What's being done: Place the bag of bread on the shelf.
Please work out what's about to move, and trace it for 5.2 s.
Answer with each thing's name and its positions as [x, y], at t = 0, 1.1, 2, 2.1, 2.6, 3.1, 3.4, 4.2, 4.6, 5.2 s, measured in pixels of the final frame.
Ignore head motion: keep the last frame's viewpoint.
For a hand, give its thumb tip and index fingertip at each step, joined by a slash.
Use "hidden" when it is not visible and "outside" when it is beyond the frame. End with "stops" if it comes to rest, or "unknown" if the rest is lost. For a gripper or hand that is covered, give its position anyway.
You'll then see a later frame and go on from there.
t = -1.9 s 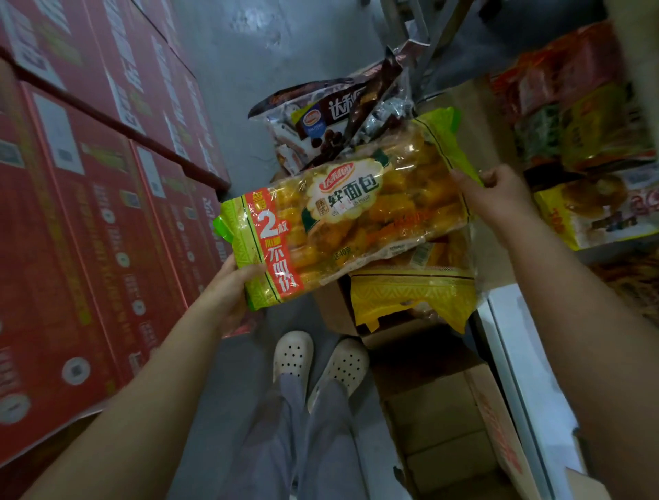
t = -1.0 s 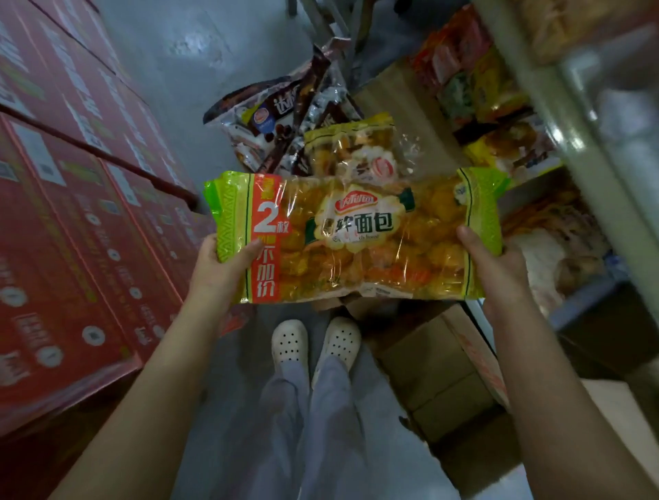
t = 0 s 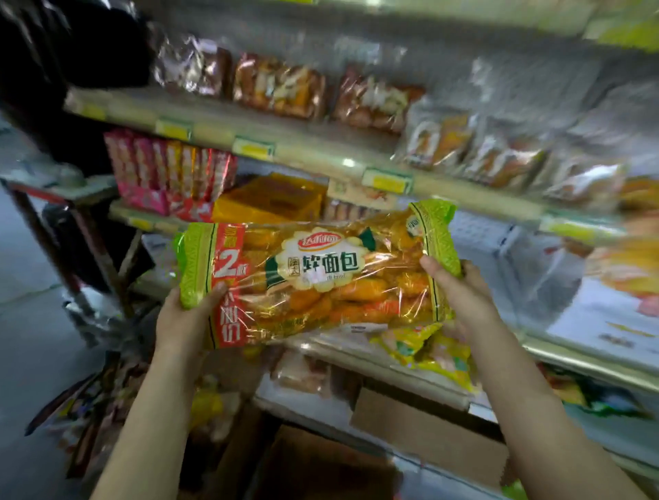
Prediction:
green-edged bag of soft bread: [317, 276] [583, 127] outside outside outside outside outside outside outside outside
left hand: [225, 281]/[209, 276] [432, 80]/[418, 80] outside outside outside outside outside outside outside outside
right hand: [419, 251]/[436, 260] outside unknown

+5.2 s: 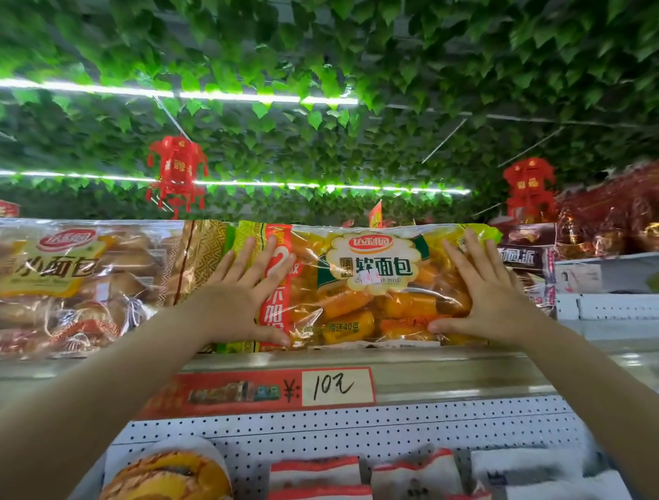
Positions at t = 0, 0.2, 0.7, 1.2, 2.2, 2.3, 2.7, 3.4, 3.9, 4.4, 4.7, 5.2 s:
green-edged bag of soft bread: [362, 287] [363, 288] [369, 288] [373, 288] [122, 420] [122, 420] hidden hidden hidden hidden hidden hidden
left hand: [293, 345]/[291, 252] [292, 344]/[296, 255] [295, 351]/[310, 259] [296, 351]/[304, 257] unknown
right hand: [430, 331]/[445, 238] [432, 331]/[443, 238] [439, 331]/[450, 241] [445, 328]/[454, 240] outside unknown

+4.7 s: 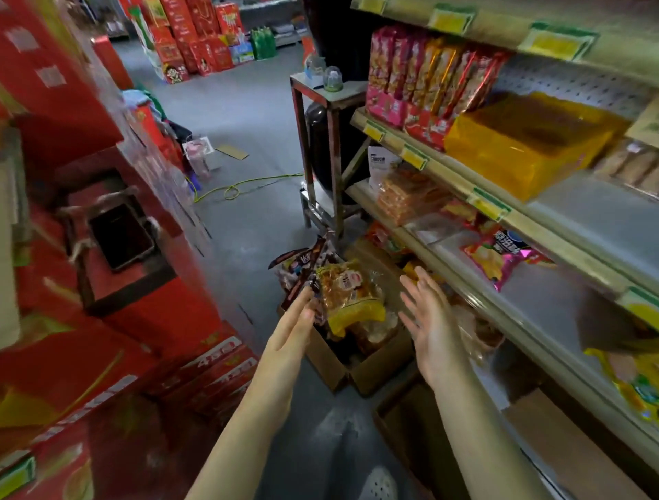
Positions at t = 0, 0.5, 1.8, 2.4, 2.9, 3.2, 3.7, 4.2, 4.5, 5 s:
yellow-edged bag of soft bread: [348, 296] [348, 296] [350, 292] [352, 297] [361, 295] [370, 299] [374, 279] [416, 247] [482, 220] [640, 214]
left hand: [310, 307]/[311, 283] [329, 222]/[329, 217] [337, 313]/[333, 313] [348, 318]/[345, 313] [327, 291]/[328, 309] [319, 278]/[327, 302] [330, 259]/[325, 268] [357, 245]/[352, 237] [372, 200]/[371, 197] [480, 117]/[472, 135]
right hand: [418, 280]/[417, 263] [406, 248]/[409, 245] [367, 291]/[381, 304] [357, 294]/[365, 303] [366, 283]/[378, 289] [388, 291]/[383, 293] [397, 276]/[397, 278] [458, 254]/[463, 255] [570, 247]/[575, 235] outside

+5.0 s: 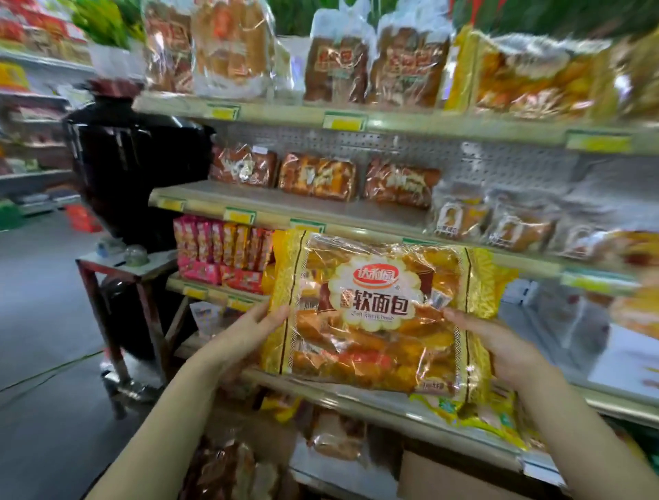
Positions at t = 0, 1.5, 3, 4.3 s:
yellow-edged bag of soft bread: [379, 314] outside [625, 13] [561, 66]
left hand: [294, 298]/[287, 296] outside [560, 18]/outside [500, 70]/[474, 46]
right hand: [442, 310]/[439, 301] outside outside [583, 87]/outside

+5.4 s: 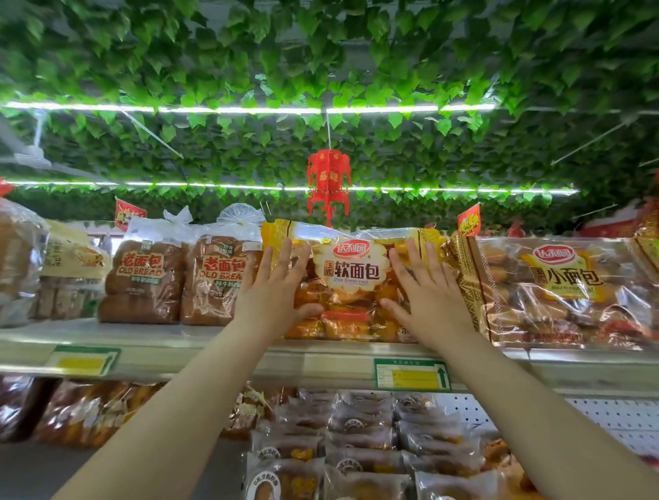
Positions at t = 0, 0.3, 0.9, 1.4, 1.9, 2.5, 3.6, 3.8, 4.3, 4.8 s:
left hand: [325, 303]/[306, 241] [312, 281]/[286, 230] outside unknown
right hand: [380, 296]/[397, 245] [370, 284]/[394, 236] outside unknown

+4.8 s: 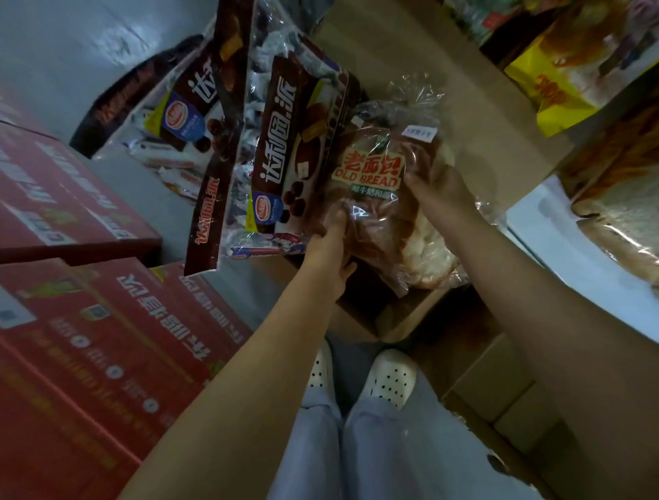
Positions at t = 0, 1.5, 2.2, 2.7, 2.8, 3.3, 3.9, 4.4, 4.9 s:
clear bag of brown Old Bread: [379, 191] [421, 230] [442, 235] hidden hidden hidden hidden hidden hidden
left hand: [346, 207]/[336, 228] [334, 222]/[341, 250] [369, 249]/[384, 250] unknown
right hand: [404, 170]/[428, 162] [494, 244]/[485, 239] [523, 268]/[520, 230] unknown

